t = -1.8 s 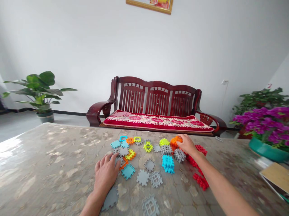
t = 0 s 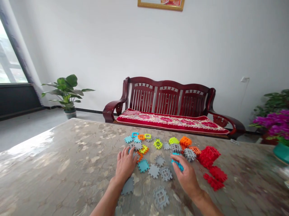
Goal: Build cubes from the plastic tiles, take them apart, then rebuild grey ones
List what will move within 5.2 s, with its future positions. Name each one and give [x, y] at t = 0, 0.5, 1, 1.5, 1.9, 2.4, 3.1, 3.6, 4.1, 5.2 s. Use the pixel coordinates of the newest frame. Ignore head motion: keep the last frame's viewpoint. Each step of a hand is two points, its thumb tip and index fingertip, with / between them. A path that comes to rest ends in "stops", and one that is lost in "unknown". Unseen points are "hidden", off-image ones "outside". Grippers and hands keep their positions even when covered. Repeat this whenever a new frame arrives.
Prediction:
grey window tile: [161, 197] [161, 197] [162, 194] [160, 177] [162, 180] [162, 180] [162, 180] [162, 180] [162, 180] [159, 184]
solid grey tile: [137, 146] [142, 159] [142, 159] [146, 153] [148, 162] [148, 162] [148, 162] [148, 162] [148, 162] hidden
solid teal tile: [143, 166] [143, 166] [143, 166] [143, 166] [143, 166] [143, 166] [143, 166] [151, 176] [146, 166] [139, 154]
blue triangle tile: hidden hidden [144, 160] [144, 160] [144, 160] [144, 160] [144, 160] [144, 160] [134, 168] hidden
left hand: [135, 155]/[134, 148] [144, 167]/[140, 150] [165, 205]/[163, 175] [160, 166]/[159, 156] [146, 135]/[142, 132] [146, 139]/[144, 138] [161, 154]/[163, 147] [148, 212]/[158, 184] [146, 175]/[145, 175] [128, 150]/[127, 145]
right hand: [175, 162]/[171, 156] [173, 172]/[167, 166] [174, 170]/[168, 167] [174, 170]/[169, 168] [173, 172]/[166, 172] [171, 173]/[165, 173] [172, 172]/[166, 172] [172, 176]/[164, 175] [172, 175]/[164, 174] [157, 190]/[155, 175]

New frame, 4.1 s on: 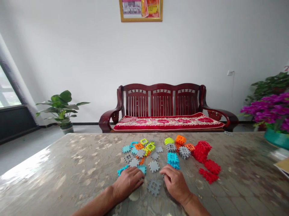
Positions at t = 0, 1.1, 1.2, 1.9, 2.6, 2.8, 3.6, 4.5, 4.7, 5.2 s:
grey window tile: [154, 188] [154, 185] [154, 185] [153, 187] [177, 162] [188, 161] [184, 150] stops
solid teal tile: [142, 170] [135, 159] stops
left hand: [142, 179]/[142, 180] [123, 157]/[123, 152] [125, 158]/[124, 153] [126, 159]/[128, 154] [127, 158]/[129, 154] stops
right hand: [168, 175]/[160, 175] [154, 193]/[150, 178] [152, 196]/[150, 180] [154, 197]/[148, 180] [181, 162]/[178, 158] [194, 158]/[188, 158] [187, 147]/[189, 144] [169, 171]/[165, 169] [167, 179]/[163, 174] [168, 176]/[164, 174]

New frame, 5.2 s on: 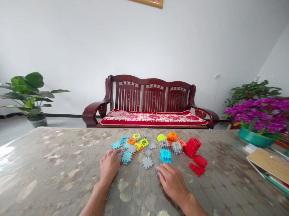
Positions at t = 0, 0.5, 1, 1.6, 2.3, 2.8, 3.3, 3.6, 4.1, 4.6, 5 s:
grey window tile: [158, 172] [154, 171] [156, 178] [155, 178] [153, 174] [153, 172] [149, 175] [149, 176] [150, 178] [165, 161] [176, 156]
right hand: [161, 172]/[157, 171] [157, 174]/[154, 174] [159, 171]/[154, 166] [160, 185]/[150, 173] [160, 177]/[150, 168] [159, 174]/[151, 164] [157, 181]/[147, 165] [159, 184]/[147, 170] [157, 180]/[148, 169] [169, 163]/[166, 157] [178, 156]/[177, 150]

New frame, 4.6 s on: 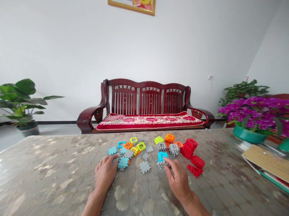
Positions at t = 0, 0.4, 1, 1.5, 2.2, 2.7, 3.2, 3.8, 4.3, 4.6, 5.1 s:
grey window tile: [162, 164] [173, 158] [178, 152] [176, 148] [174, 147] stops
bunch of grey tiles: hidden hidden hidden hidden hidden hidden hidden [125, 158] [127, 158] [130, 161] [143, 164]
left hand: [115, 160]/[117, 157] [115, 160]/[117, 156] [115, 160]/[117, 157] [115, 160]/[117, 157] [115, 160]/[117, 157] [116, 161]/[118, 157] [122, 159]/[122, 162] [121, 167]/[122, 154] [125, 160]/[123, 156] [127, 160]/[124, 157] [142, 164]/[138, 164]
right hand: [166, 166]/[163, 159] [175, 158]/[174, 152] [180, 154]/[182, 146] [180, 149]/[180, 144] [178, 148]/[178, 144] [169, 157]/[165, 155] [158, 174]/[151, 177] [158, 176]/[150, 179] [158, 175]/[150, 178] [158, 175]/[150, 177] [155, 172]/[150, 162]

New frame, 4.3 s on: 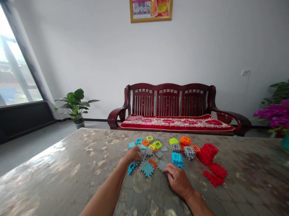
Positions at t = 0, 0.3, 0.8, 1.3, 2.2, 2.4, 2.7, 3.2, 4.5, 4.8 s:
bunch of grey tiles: [144, 154] [146, 156] [157, 160] [163, 163] [161, 165] [162, 165] [163, 167] [162, 164] [192, 161] [192, 162]
left hand: [142, 155]/[140, 151] [143, 155]/[141, 151] [156, 159]/[153, 159] [159, 163]/[157, 162] [160, 169]/[157, 154] [160, 170]/[158, 154] [161, 167]/[160, 156] [164, 168]/[161, 165] [145, 158]/[146, 155] [146, 159]/[148, 156]
right hand: [170, 173]/[163, 174] [170, 173]/[163, 174] [167, 169]/[164, 160] [169, 166]/[167, 162] [168, 167]/[166, 160] [167, 167]/[165, 162] [166, 168]/[165, 167] [163, 173]/[166, 157] [192, 163]/[197, 153] [193, 164]/[197, 155]

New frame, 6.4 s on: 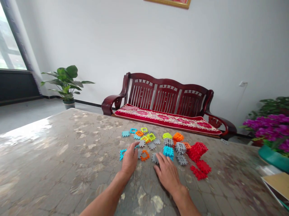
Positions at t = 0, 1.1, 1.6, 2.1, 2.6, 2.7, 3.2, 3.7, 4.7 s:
solid grey tile: [155, 158] [178, 151] [182, 157] stops
solid grey tile: [139, 154] [139, 153] [140, 153] [140, 155] [146, 156] [146, 158] [145, 158] [145, 158] [148, 159]
left hand: [136, 149]/[140, 144] [129, 151]/[138, 145] [141, 154]/[142, 151] [143, 156]/[143, 150] [148, 162]/[148, 149] [147, 163]/[148, 149] [142, 156]/[143, 148] [135, 155]/[139, 152] [144, 161]/[152, 159]
right hand: [158, 165]/[155, 155] [176, 155]/[181, 147] [183, 159]/[187, 152] [183, 155]/[182, 151] [176, 158]/[171, 157] [176, 159]/[170, 157] [168, 164]/[161, 164] [163, 166]/[157, 167] [158, 165]/[155, 157]

